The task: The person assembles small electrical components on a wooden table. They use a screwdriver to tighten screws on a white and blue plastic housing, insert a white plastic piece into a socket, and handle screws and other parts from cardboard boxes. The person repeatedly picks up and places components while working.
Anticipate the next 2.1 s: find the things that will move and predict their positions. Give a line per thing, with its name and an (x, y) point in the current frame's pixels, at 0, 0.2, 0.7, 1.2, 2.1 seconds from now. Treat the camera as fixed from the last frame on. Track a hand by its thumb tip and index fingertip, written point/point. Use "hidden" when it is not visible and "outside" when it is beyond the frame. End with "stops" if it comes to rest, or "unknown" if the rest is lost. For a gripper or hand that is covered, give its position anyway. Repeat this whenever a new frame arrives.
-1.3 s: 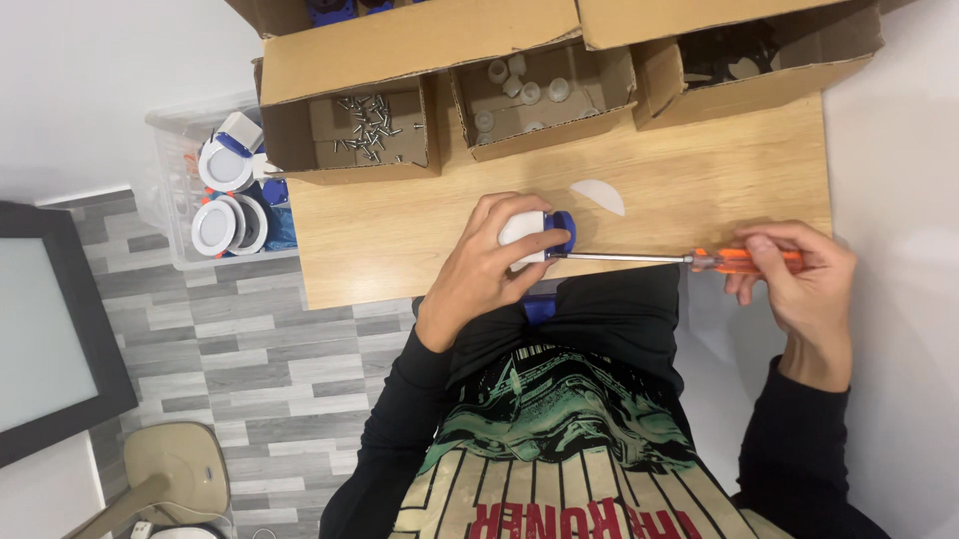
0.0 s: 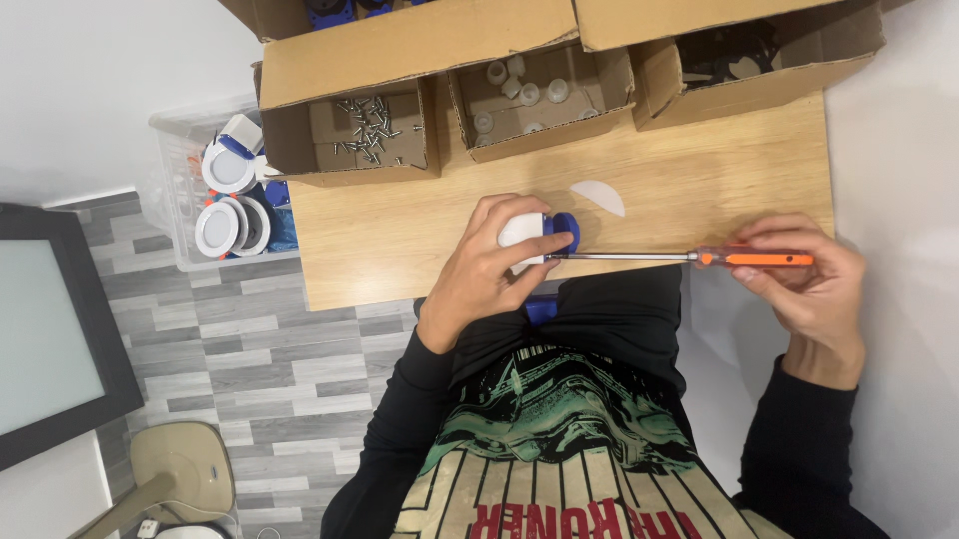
right hand: (734, 272)/(755, 246) (760, 238)/(741, 243) (748, 278)/(771, 256) (757, 260)/(771, 243) (757, 282)/(768, 266)

